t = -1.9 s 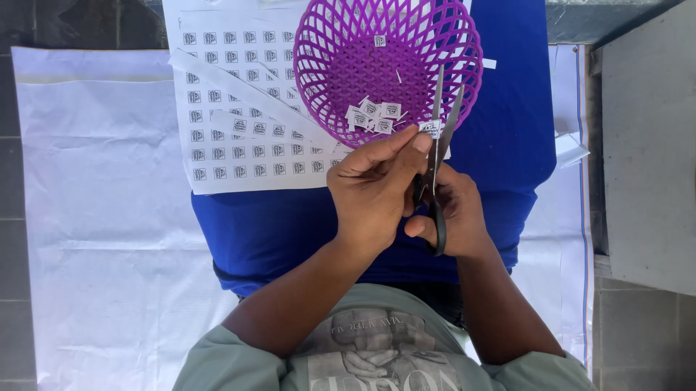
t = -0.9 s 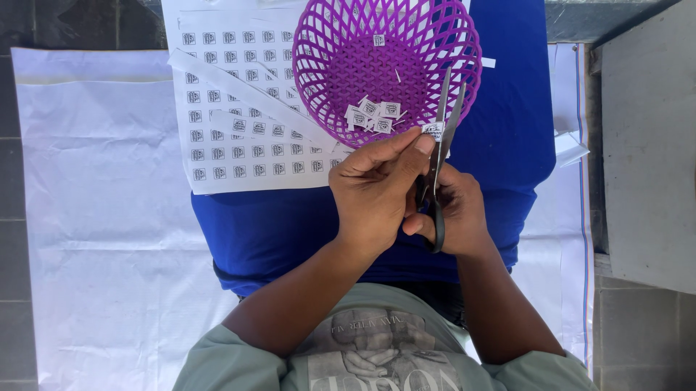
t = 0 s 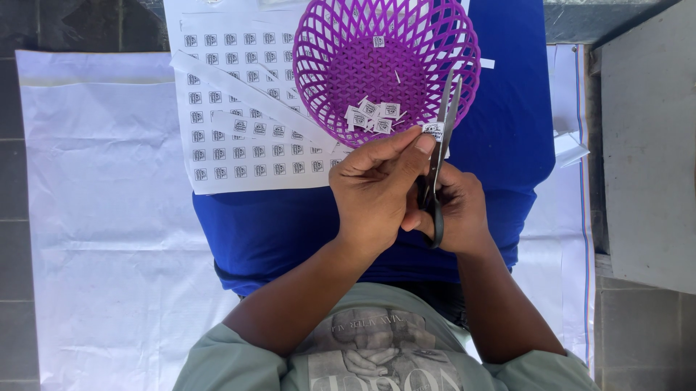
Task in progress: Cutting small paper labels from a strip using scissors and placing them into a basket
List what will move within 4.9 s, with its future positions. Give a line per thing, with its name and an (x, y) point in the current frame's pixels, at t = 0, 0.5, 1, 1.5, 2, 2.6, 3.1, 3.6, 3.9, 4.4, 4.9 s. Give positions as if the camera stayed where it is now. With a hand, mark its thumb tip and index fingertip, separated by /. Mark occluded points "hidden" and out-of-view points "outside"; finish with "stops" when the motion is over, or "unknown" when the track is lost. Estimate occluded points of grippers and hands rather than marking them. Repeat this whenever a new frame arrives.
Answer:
small printed paper label: (433, 131) (401, 128) (412, 133) (429, 144) stops
left hand: (429, 145)/(415, 127) (401, 131)/(394, 107) (409, 142)/(398, 132) (426, 155)/(416, 136) stops
right hand: (400, 226)/(405, 172) (398, 220)/(403, 178) (399, 233)/(398, 180) (418, 247)/(410, 181) (417, 254)/(405, 181) (415, 250)/(408, 179) (414, 251)/(407, 183) (412, 250)/(407, 190) (414, 249)/(409, 184) (412, 247)/(410, 183) (411, 243)/(408, 179)

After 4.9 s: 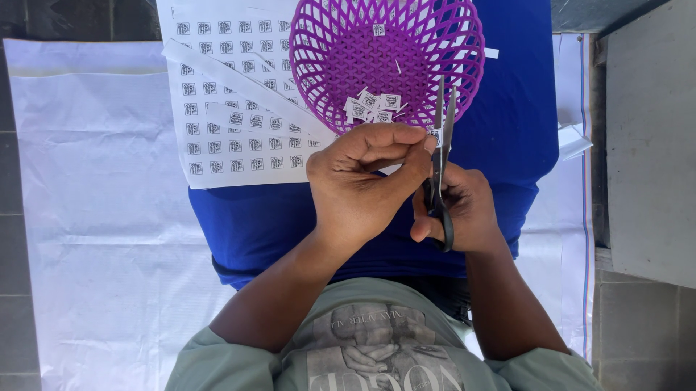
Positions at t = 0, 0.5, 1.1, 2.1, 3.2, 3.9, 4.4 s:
small printed paper label: (434, 137) (432, 139) (434, 140) (437, 140) (430, 139) (432, 155) (435, 157)
left hand: (431, 146)/(420, 130) (427, 147)/(419, 129) (432, 148)/(421, 131) (434, 148)/(423, 131) (428, 145)/(419, 126) (436, 161)/(426, 140) (437, 163)/(430, 145)
right hand: (411, 238)/(409, 173) (417, 249)/(406, 175) (415, 249)/(409, 182) (414, 245)/(410, 184) (418, 241)/(411, 177) (425, 257)/(409, 190) (426, 258)/(411, 194)

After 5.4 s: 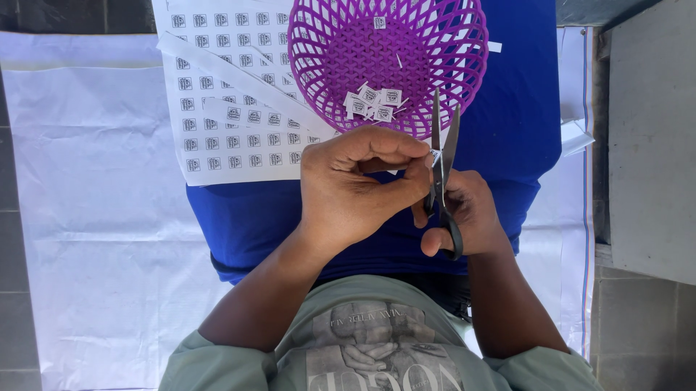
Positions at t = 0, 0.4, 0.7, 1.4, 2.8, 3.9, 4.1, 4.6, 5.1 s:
black-handled scissors: (439, 180) (434, 183) (446, 164) (497, 164) (506, 161) (524, 160) (521, 161) (490, 169) (450, 171)
small printed paper label: (434, 157) (427, 159) (421, 153) (425, 176) (430, 160) (385, 64) stops
left hand: (436, 168)/(431, 146) (420, 161)/(415, 141) (416, 155)/(410, 133) (409, 179)/(427, 145) (423, 165)/(421, 168) (357, 88)/(359, 91) (357, 95)/(360, 83) (364, 87)/(370, 77) (408, 100)/(407, 90)
right hand: (422, 256)/(409, 194) (424, 257)/(411, 193) (427, 230)/(412, 180) (430, 177)/(454, 148) (434, 166)/(463, 142) (479, 159)/(495, 144) (474, 162)/(492, 148) (444, 177)/(461, 160) (413, 189)/(425, 161)

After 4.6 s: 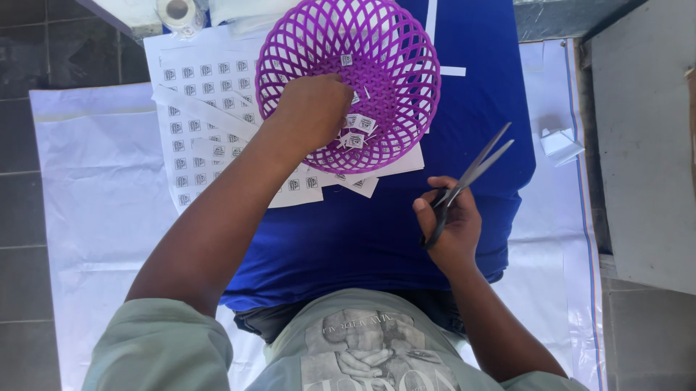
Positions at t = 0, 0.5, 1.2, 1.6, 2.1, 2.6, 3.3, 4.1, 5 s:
black-handled scissors: (458, 189) (415, 194) (384, 178) (372, 149) (379, 164) (380, 177) (378, 168) stops
small printed paper label: hidden (356, 130) (356, 127) (352, 97) (355, 109) (355, 128) (349, 124) stops
left hand: (336, 119)/(342, 110) (356, 135)/(358, 126) (349, 128)/(351, 116) (351, 101)/(345, 86) (357, 120)/(347, 99) (358, 139)/(347, 116) (348, 131)/(338, 108) (344, 130)/(334, 110) (350, 127)/(339, 108)
right hand: (414, 199)/(430, 182) (382, 213)/(392, 186) (349, 228)/(355, 182) (341, 206)/(342, 155) (344, 221)/(343, 171) (345, 237)/(345, 190) (349, 219)/(353, 192) (347, 218)/(351, 189) (345, 223)/(344, 188)

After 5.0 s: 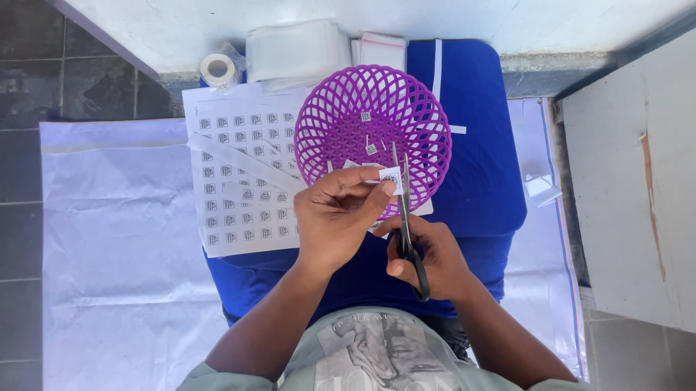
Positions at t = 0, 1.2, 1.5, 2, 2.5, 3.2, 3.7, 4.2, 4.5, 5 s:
left hand: (391, 186)/(380, 170) (394, 193)/(383, 175) (395, 194)/(385, 176) (396, 196)/(386, 179) (396, 198)/(386, 181) (397, 201)/(387, 180) (395, 195)/(383, 182) stops
right hand: (383, 268)/(376, 234) (385, 271)/(383, 239) (395, 278)/(380, 239) (391, 281)/(379, 240) (390, 278)/(380, 242) (389, 276)/(381, 245) (390, 271)/(385, 240) (392, 282)/(380, 235) (389, 272)/(385, 237) (389, 278)/(381, 239)

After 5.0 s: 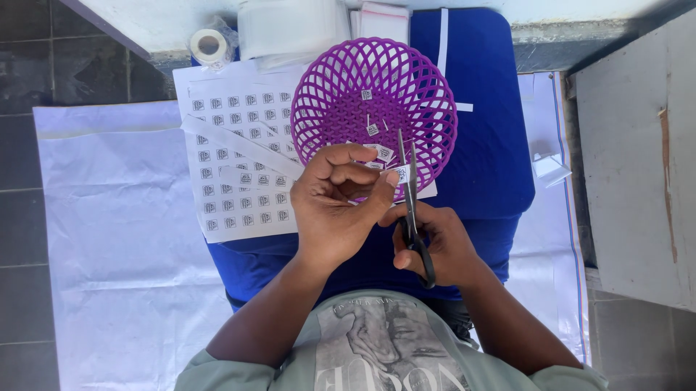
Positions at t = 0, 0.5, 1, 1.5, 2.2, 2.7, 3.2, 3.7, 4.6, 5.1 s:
black-handled scissors: (410, 207) (411, 209) (413, 211) (414, 211) (472, 191) (484, 186) (448, 189) (417, 210) stops
small printed paper label: (400, 174) (399, 174) (403, 179) (403, 181) (408, 187) (414, 195) (395, 170) (400, 171) (408, 177) (407, 180)
left hand: (391, 176)/(372, 156) (390, 176)/(371, 156) (394, 181)/(375, 157) (395, 184)/(376, 159) (399, 181)/(404, 169) (412, 188)/(419, 171) (388, 173)/(387, 170) (392, 170)/(389, 175) (406, 183)/(398, 182) (400, 185)/(393, 185)
right hand: (390, 265)/(382, 224) (397, 269)/(382, 227) (395, 267)/(385, 228) (396, 266)/(387, 231) (422, 202)/(436, 173) (418, 193)/(443, 167) (395, 219)/(411, 180) (390, 271)/(385, 213) (390, 276)/(390, 222) (395, 278)/(389, 226)

